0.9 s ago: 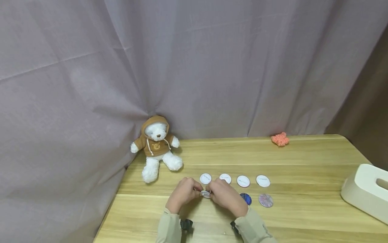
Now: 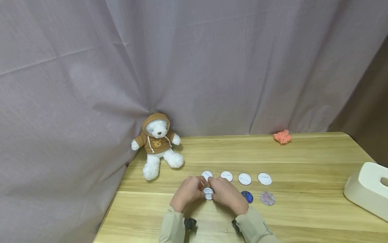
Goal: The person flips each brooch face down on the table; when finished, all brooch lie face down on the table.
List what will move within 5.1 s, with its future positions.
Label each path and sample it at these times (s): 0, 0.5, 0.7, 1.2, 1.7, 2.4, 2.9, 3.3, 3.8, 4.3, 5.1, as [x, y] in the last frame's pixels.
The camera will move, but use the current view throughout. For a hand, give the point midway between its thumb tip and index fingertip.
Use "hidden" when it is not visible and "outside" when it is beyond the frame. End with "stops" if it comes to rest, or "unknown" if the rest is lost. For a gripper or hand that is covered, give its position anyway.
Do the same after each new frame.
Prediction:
left hand: [212, 191] [212, 193] [212, 194] [212, 195] [212, 194] [211, 184] [217, 182] [224, 188] [228, 196] stops
right hand: [219, 190] [219, 190] [219, 191] [219, 192] [219, 193] [217, 188] [228, 184] [234, 188] [238, 195] stops

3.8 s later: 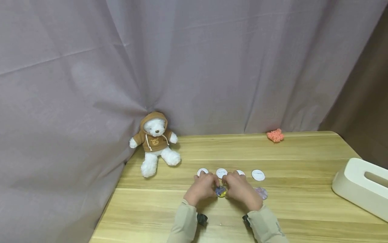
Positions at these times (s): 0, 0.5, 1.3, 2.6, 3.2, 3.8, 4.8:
left hand: [223, 191] [222, 192] [224, 189] [227, 184] [228, 189] [227, 191] [230, 181]
right hand: [232, 190] [233, 192] [233, 191] [235, 187] [235, 188] [233, 188] [238, 181]

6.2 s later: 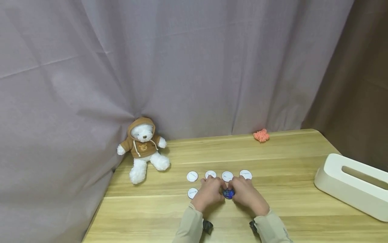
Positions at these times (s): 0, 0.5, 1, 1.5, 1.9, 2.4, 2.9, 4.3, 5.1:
left hand: [229, 194] [231, 194] [230, 188] [230, 188] [230, 191] [229, 193] [230, 192] [245, 190] [248, 193]
right hand: [239, 194] [239, 195] [238, 189] [238, 187] [238, 187] [238, 190] [238, 190] [251, 184] [256, 194]

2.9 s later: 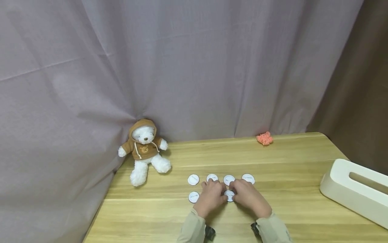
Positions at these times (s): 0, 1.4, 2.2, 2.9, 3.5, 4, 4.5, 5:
left hand: [231, 196] [247, 195] [250, 197] [252, 198] [253, 197] [252, 193] [252, 195] [250, 197]
right hand: [240, 195] [254, 189] [259, 199] [260, 202] [259, 198] stops

